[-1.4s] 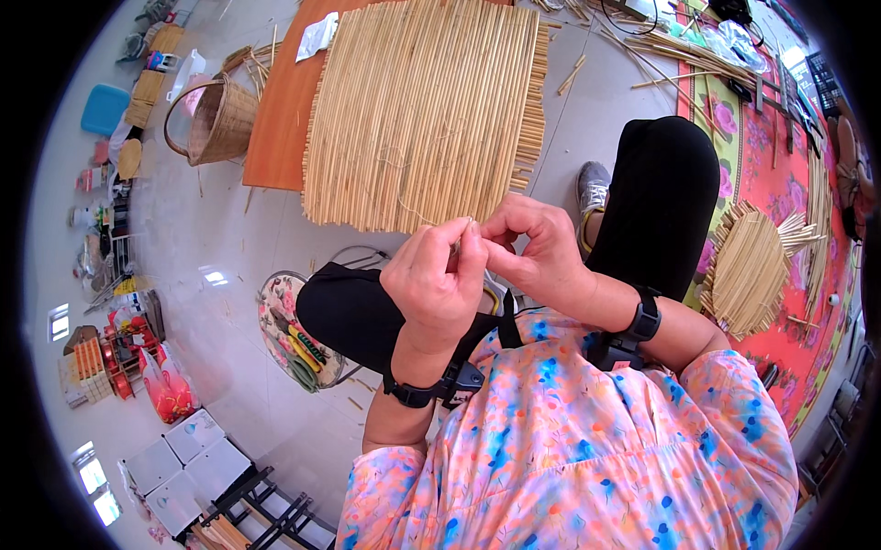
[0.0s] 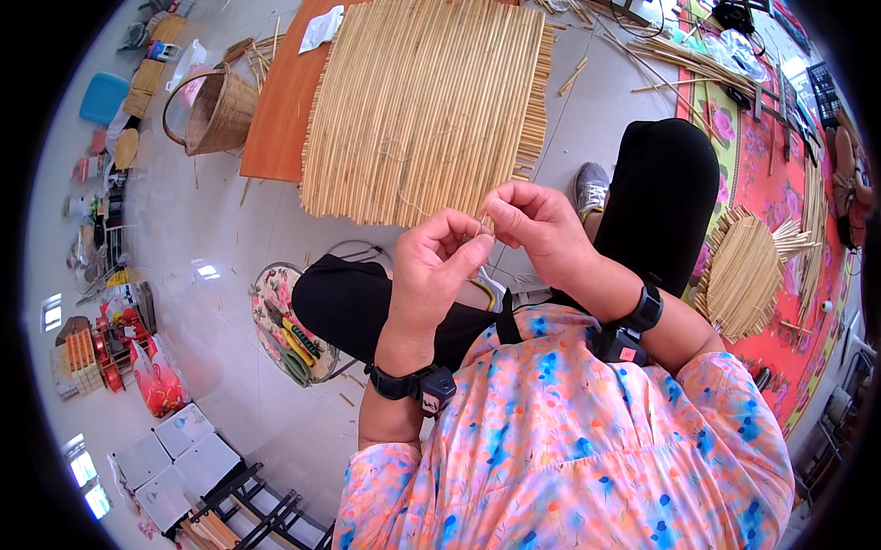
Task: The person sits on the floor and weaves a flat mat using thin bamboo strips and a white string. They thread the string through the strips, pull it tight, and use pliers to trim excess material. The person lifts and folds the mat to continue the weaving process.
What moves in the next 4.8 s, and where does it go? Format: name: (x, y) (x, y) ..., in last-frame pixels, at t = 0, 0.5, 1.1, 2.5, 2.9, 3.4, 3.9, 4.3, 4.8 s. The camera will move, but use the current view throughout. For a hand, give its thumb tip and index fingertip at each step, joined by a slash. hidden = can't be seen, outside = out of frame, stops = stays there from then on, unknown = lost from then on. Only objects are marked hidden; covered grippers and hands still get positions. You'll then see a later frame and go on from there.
thin metal needle: (480, 231) (481, 234) (474, 233) hidden (466, 243) (471, 247) hidden hidden hidden
left hand: (487, 237)/(482, 237) (489, 242)/(484, 245) (485, 242)/(483, 240) (473, 231)/(468, 224) (491, 252)/(485, 249) (484, 256)/(479, 257) (478, 245)/(481, 245) (476, 243)/(478, 240) (469, 236)/(459, 220)
right hand: (492, 204)/(483, 213) (490, 209)/(483, 212) (490, 216)/(482, 220) (486, 222)/(484, 227) (485, 227)/(483, 230) (486, 226)/(478, 238) (487, 213)/(481, 221) (491, 213)/(476, 198) (484, 229)/(483, 230)

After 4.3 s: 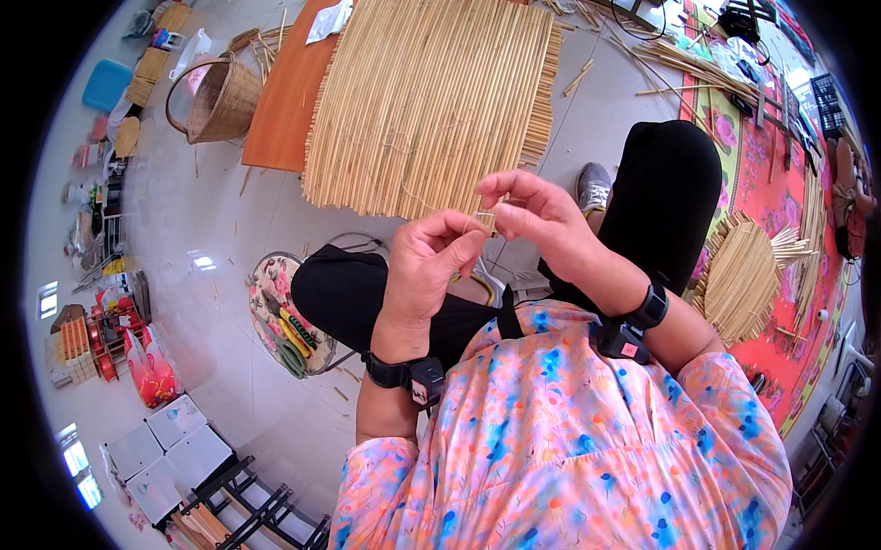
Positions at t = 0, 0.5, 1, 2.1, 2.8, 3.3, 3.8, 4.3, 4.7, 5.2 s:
white string: (483, 217) (483, 217) (475, 231) (453, 209) (453, 196) (443, 202) (364, 220) (363, 237) (358, 234) (355, 234)
left hand: (481, 234)/(483, 232) (475, 227)/(466, 211) (485, 247)/(478, 241) (447, 214)/(449, 208) (446, 207)/(448, 200) (400, 184)/(411, 183) (307, 205)/(307, 203) (332, 223)/(336, 222) stops
right hand: (498, 205)/(483, 190) (490, 221)/(488, 222) (490, 226)/(489, 225) (507, 188)/(505, 186) (468, 242)/(463, 245) (487, 224)/(481, 228) (474, 161)/(478, 154) (477, 150)/(482, 150) (478, 152)/(482, 148) (481, 150)/(486, 141)

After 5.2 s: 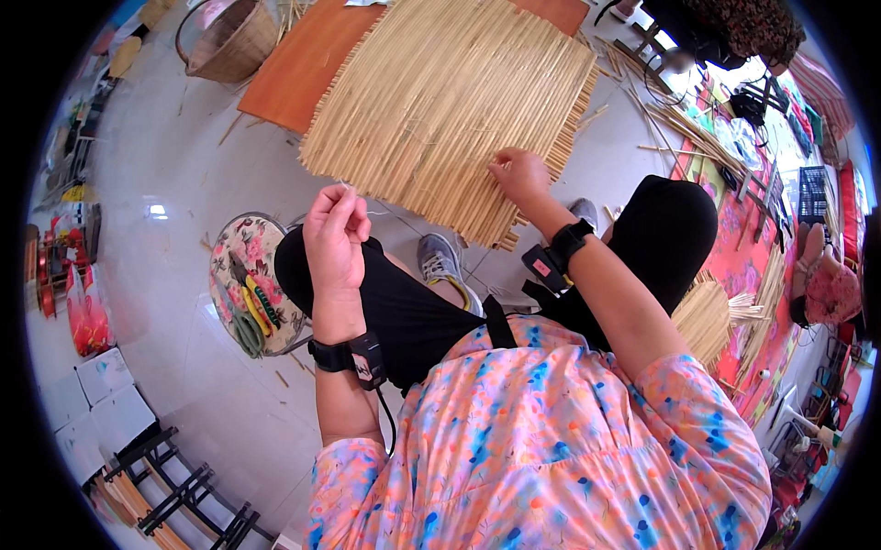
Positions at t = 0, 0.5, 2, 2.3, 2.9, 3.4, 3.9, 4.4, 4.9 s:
white string: (369, 212) (429, 185) (480, 171) (483, 182) (496, 173) (499, 180) (499, 169) (523, 177) (483, 205)
green-handled scissors: (241, 322) (241, 322) (223, 325) (250, 291) (460, 262) (464, 265) (185, 302) (230, 317) (235, 320)
left hand: (348, 191)/(351, 191) (430, 193)/(433, 189) (221, 318)/(230, 321) (287, 288)/(273, 273) (464, 316)/(452, 274) (466, 308)/(457, 286) (206, 292)/(201, 288) (250, 324)/(243, 336) (244, 265)/(235, 250)
right hand: (497, 162)/(503, 155) (445, 194)/(431, 194) (496, 187)/(493, 192) (503, 192)/(493, 196) (518, 186)/(508, 191) (511, 190)/(499, 193) (506, 174)/(495, 185) (531, 182)/(521, 185) (497, 205)/(487, 210)

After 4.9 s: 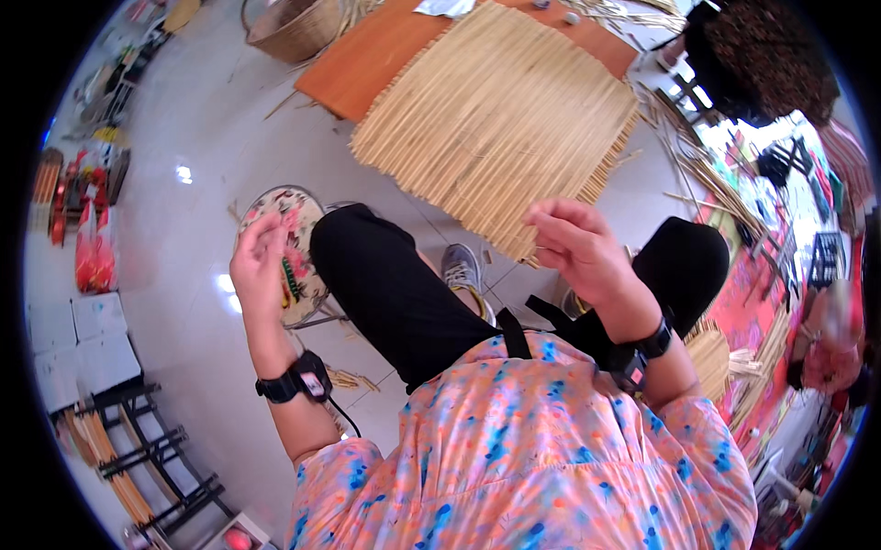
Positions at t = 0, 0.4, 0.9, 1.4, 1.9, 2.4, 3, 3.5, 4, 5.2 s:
white string: (527, 214) (528, 231) (520, 235) (520, 226) (509, 217) (523, 229) (483, 210) (480, 200) (468, 184) (556, 210)
left hand: (281, 230)/(275, 214) (528, 238)/(538, 212) (519, 237)/(505, 239) (517, 241)/(515, 213) (503, 216)/(504, 212) (528, 235)/(531, 240) (479, 211)/(480, 213) (475, 204)/(476, 206) (467, 197)/(471, 196) (555, 223)/(544, 220)
right hand: (540, 216)/(530, 219) (537, 242)/(528, 247) (522, 247)/(513, 255) (527, 232)/(516, 240) (542, 220)/(543, 194) (533, 235)/(528, 234) (543, 194)/(548, 191) (532, 185)/(535, 186) (529, 176)/(534, 175) (548, 220)/(553, 218)

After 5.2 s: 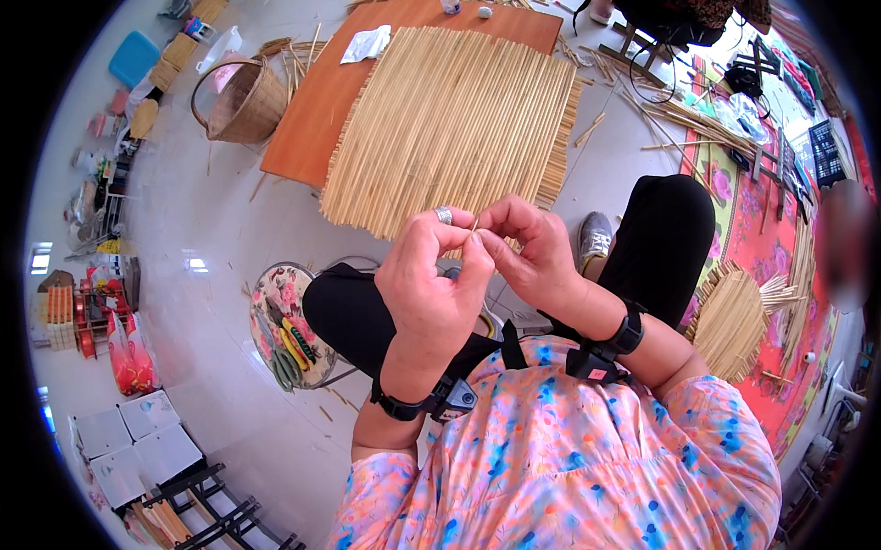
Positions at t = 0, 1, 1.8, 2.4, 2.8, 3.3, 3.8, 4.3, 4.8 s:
left hand: (477, 238)/(461, 241) (474, 236)/(463, 236) (469, 229)/(463, 229) (452, 221)/(444, 220) (452, 225)/(453, 223) (470, 232)/(470, 235) (456, 232)/(451, 229) (462, 235)/(456, 228) (476, 230)/(468, 234)
right hand: (477, 236)/(483, 231) (480, 238)/(488, 234) (475, 237)/(475, 223) (470, 239)/(469, 229) (466, 250)/(465, 239) (474, 225)/(478, 225) (468, 255)/(474, 250) (476, 245)/(482, 241) (479, 241)/(487, 235)

